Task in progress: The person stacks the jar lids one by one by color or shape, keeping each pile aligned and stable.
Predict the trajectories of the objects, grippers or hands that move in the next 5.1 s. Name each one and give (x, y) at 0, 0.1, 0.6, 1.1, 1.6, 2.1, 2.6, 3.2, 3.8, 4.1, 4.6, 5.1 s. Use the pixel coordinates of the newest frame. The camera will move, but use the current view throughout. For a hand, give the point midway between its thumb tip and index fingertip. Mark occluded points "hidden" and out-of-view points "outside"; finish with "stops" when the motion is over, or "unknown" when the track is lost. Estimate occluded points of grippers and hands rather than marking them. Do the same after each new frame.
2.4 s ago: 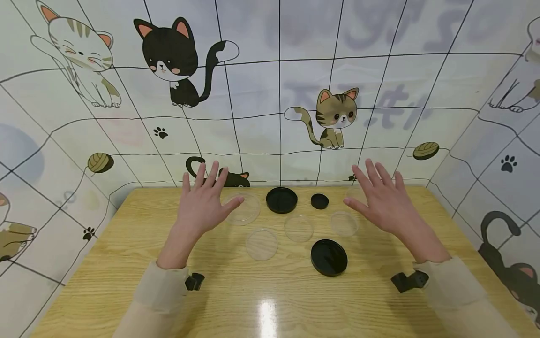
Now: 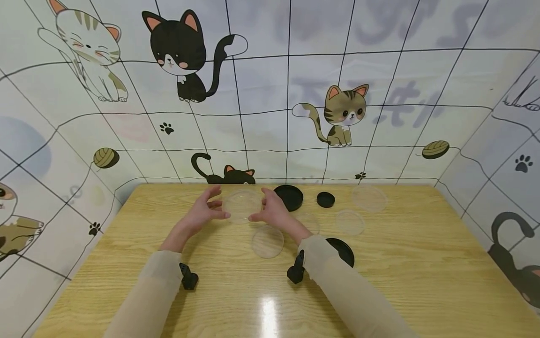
large clear plastic lid: (243, 207) (242, 207) (240, 207) (240, 207) (240, 208) (247, 226) (253, 261) (263, 290) (266, 293) (267, 293) (278, 291) (278, 291)
left hand: (227, 200) (227, 202) (226, 207) (227, 209) (227, 209) (231, 228) (234, 262) (242, 288) (244, 292) (243, 291) (241, 288) (244, 261)
right hand: (259, 202) (258, 203) (257, 207) (256, 208) (256, 209) (265, 225) (274, 258) (282, 284) (284, 289) (284, 289) (286, 283) (302, 258)

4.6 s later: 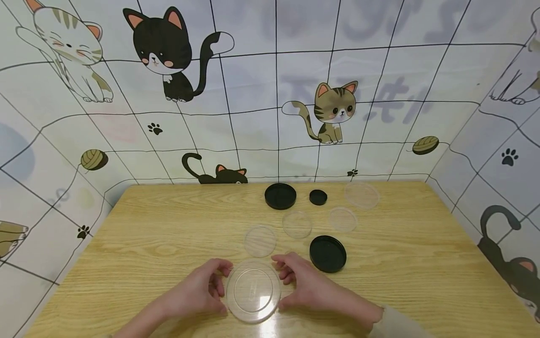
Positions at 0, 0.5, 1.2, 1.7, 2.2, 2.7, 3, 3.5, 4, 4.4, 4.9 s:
left hand: (233, 288) (236, 261) (310, 201) (339, 182) (348, 183) (354, 188) (359, 188) stops
right hand: (278, 282) (293, 257) (352, 212) (385, 189) (389, 186) (385, 191) (384, 192) stops

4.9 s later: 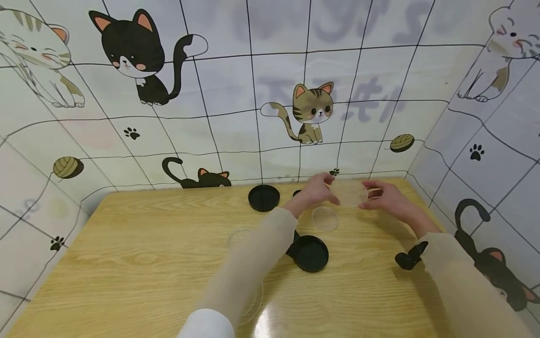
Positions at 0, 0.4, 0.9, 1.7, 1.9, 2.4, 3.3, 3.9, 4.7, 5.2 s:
medium clear plastic lid: (348, 192) (339, 193) (306, 210) (241, 255) (235, 268) (228, 290) (231, 290) stops
left hand: (342, 191) (329, 191) (295, 208) (231, 261) (223, 272) (217, 293) (221, 295) (221, 295) (222, 295) (220, 286)
right hand: (363, 194) (357, 195) (326, 210) (263, 253) (256, 265) (247, 284) (249, 286) (250, 287) (250, 286) (253, 279)

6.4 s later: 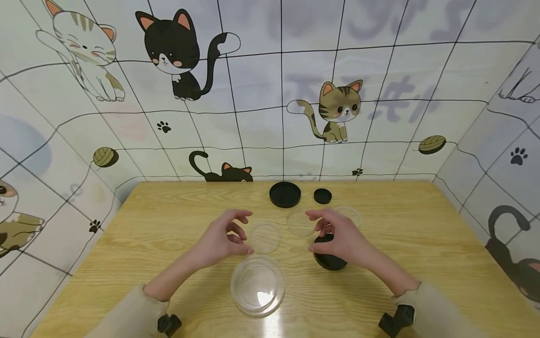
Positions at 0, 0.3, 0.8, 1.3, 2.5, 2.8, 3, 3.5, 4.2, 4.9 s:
small clear plastic lid: (264, 238) (264, 238) (264, 238) (264, 238) (263, 237) (262, 237) (261, 237) (261, 235) (251, 258) (251, 282)
left hand: (256, 233) (263, 222) (273, 216) (264, 222) (254, 236) (254, 237) (254, 237) (255, 236) (242, 259) (243, 283)
right hand: (311, 232) (318, 224) (322, 220) (300, 232) (279, 241) (278, 239) (277, 238) (276, 235) (266, 258) (265, 281)

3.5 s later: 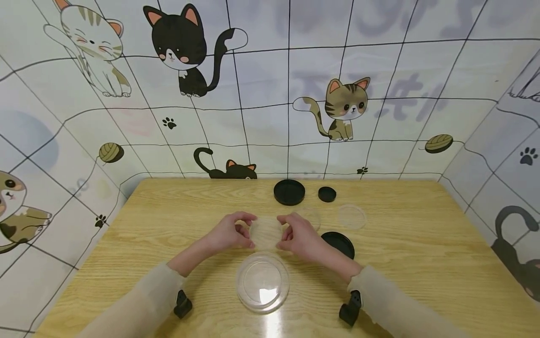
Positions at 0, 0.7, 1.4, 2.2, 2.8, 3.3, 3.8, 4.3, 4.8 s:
small clear plastic lid: (266, 232) (256, 255) (255, 279) stops
left hand: (259, 233) (247, 256) (247, 279) (249, 282) (256, 257) (278, 240) (292, 219) (294, 212) (297, 216)
right hand: (280, 232) (271, 255) (270, 278) (270, 279) (282, 259) (311, 239) (329, 222) (326, 211) (317, 217)

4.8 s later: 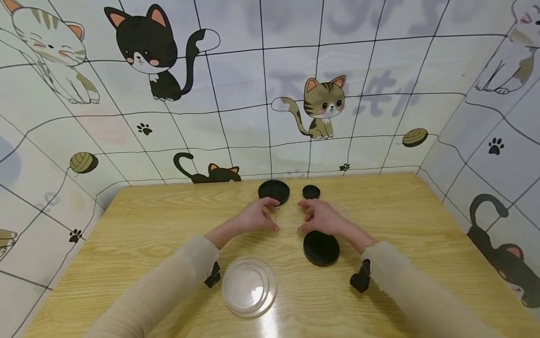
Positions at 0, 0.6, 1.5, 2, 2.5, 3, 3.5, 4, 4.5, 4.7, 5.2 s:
small clear plastic lid: (289, 220) (287, 220) (277, 225) (262, 241) (247, 264) (241, 281) stops
left hand: (282, 216) (282, 219) (270, 224) (255, 241) (241, 265) (235, 282) (236, 286) (238, 286) (238, 287) (238, 288) (234, 284)
right hand: (302, 216) (299, 219) (289, 225) (275, 241) (261, 264) (253, 280) (254, 284) (256, 284) (255, 284) (255, 284) (257, 280)

